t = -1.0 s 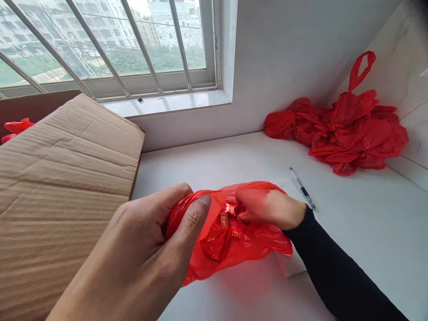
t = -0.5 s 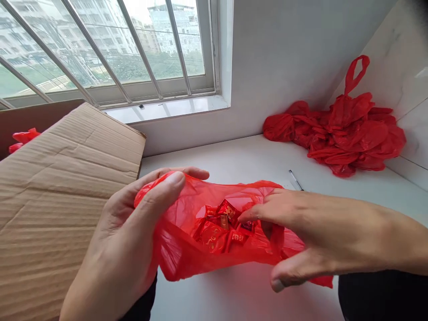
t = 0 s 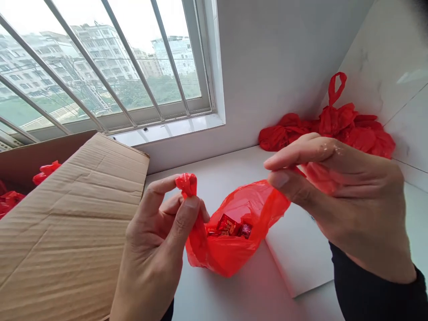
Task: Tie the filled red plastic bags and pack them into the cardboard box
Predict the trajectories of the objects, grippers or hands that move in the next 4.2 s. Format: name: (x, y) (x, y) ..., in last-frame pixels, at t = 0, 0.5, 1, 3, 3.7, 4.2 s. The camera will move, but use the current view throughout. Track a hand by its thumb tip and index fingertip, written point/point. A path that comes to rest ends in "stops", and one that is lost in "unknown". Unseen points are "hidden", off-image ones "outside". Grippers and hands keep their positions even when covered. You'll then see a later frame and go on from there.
red plastic bag of candies: (229, 236) (238, 262) (226, 274) (222, 219) (234, 224) (236, 222)
left hand: (197, 201)/(191, 186) (256, 231)/(237, 193) (213, 199)/(217, 220) (192, 220)/(180, 238) (226, 207)/(220, 243) (228, 207)/(224, 202)
right hand: (268, 176)/(268, 172) (240, 211)/(233, 193) (228, 210)/(221, 205) (243, 164)/(243, 172) (237, 169)/(245, 175) (243, 163)/(246, 169)

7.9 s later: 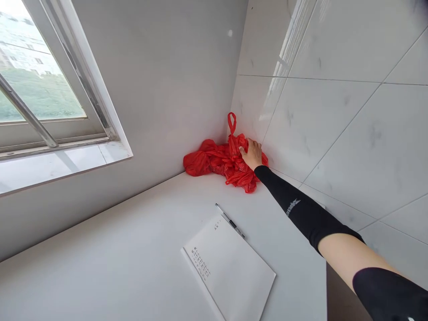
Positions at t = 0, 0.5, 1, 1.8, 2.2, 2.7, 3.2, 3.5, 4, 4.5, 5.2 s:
red plastic bag of candies: (237, 146) (240, 145) outside hidden hidden outside hidden outside outside outside hidden
right hand: (241, 149)/(245, 141) (247, 137)/(245, 136) (230, 261)/(222, 266) outside outside outside outside outside (206, 295)/(195, 300) (206, 294)/(204, 295) (228, 300)/(221, 312)

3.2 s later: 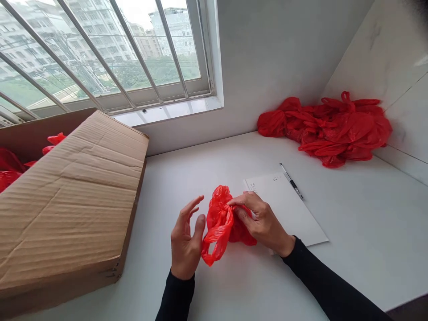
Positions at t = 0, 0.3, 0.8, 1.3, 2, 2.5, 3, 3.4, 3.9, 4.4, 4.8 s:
red plastic bag of candies: (227, 221) (231, 221) (230, 214) (225, 218) (224, 223) (215, 236) (218, 232) (229, 240) (227, 241) (230, 252) (228, 251)
left hand: (205, 216)/(201, 200) (214, 219)/(217, 213) (198, 213)/(199, 212) (194, 211)/(193, 210) (195, 212)/(183, 205) (195, 219)/(187, 234) (198, 222)/(195, 235) (209, 233)/(207, 234) (202, 237)/(198, 235) (208, 244)/(206, 251) (204, 248)/(203, 254)
right hand: (239, 209)/(228, 207) (241, 206)/(231, 205) (253, 193)/(246, 191) (254, 189)/(252, 191) (269, 197)/(262, 198) (227, 234)/(228, 243) (231, 235)/(217, 237) (241, 244)/(232, 244) (221, 264)/(231, 271) (238, 264)/(228, 252) (237, 258)/(235, 260)

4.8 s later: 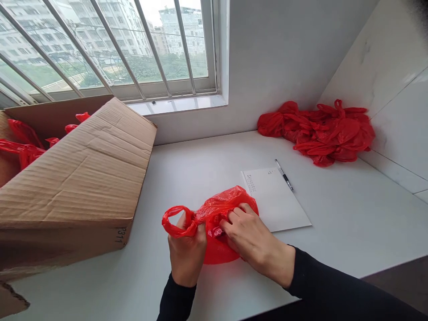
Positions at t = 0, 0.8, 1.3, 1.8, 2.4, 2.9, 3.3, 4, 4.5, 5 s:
red plastic bag of candies: (222, 225) (225, 225) (224, 223) (227, 224) (227, 225) (231, 221) (230, 221) (229, 221) stops
left hand: (202, 219)/(201, 224) (210, 217)/(207, 223) (204, 221)/(206, 214) (208, 221)/(210, 218) (208, 213)/(206, 217) (209, 221)/(203, 217) (212, 218)/(206, 216) (213, 218)/(206, 215) (209, 215)/(205, 216) (213, 214)/(209, 215)
right hand: (230, 232)/(228, 234) (228, 225)/(226, 228) (236, 226)/(226, 217) (234, 227)/(231, 221) (231, 218)/(234, 220) unknown

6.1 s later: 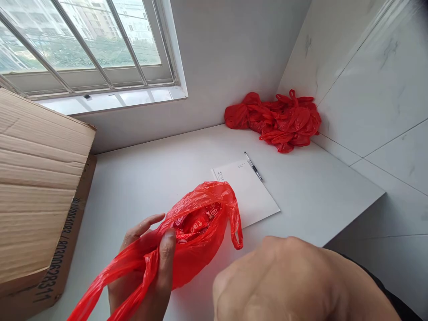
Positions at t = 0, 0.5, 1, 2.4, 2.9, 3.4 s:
red plastic bag of candies: (194, 234) (204, 230) (201, 231) (194, 220) (195, 211) (194, 210)
left hand: (178, 230)/(162, 218) (185, 226)/(169, 215) (183, 236)/(153, 212) (167, 214)/(162, 226) (177, 206)/(172, 212) (171, 196)/(168, 205)

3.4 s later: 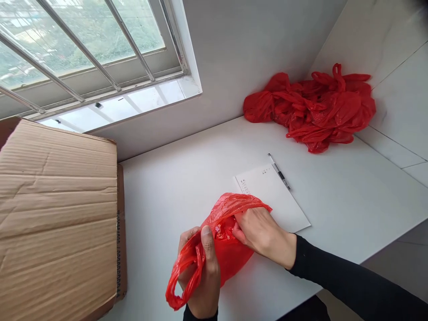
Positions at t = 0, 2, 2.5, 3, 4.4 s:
red plastic bag of candies: (227, 234) hidden hidden (221, 305) (231, 272)

